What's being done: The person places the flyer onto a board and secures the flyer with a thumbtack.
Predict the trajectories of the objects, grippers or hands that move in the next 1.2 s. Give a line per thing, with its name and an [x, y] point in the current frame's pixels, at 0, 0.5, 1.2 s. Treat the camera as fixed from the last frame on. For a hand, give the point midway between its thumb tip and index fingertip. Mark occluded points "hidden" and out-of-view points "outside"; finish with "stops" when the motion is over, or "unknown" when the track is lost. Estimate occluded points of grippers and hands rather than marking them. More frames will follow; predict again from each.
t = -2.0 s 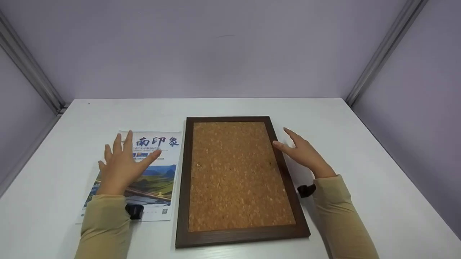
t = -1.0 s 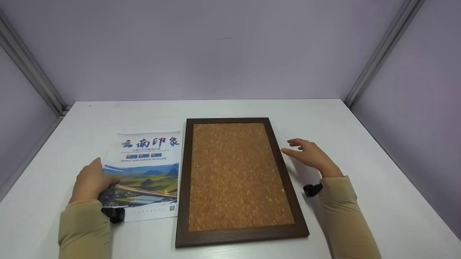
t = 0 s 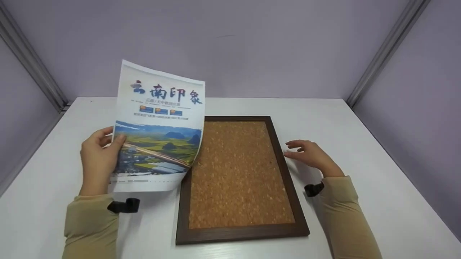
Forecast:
right hand: [284, 148] [258, 153] [260, 133]

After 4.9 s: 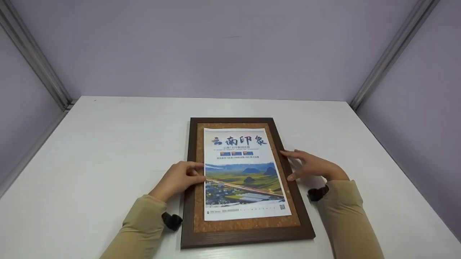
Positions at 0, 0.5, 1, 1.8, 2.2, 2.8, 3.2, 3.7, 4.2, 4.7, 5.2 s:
small thumbtack: hidden hidden hidden hidden hidden [304, 158] [302, 160] [301, 161] [300, 160] [299, 160] [295, 150]
left hand: [206, 169] [199, 166] [195, 166] stops
right hand: [284, 164] [284, 165] [284, 165] [292, 150] [301, 149] [304, 156] [302, 159] [301, 159] [300, 158] [300, 156] [296, 144]

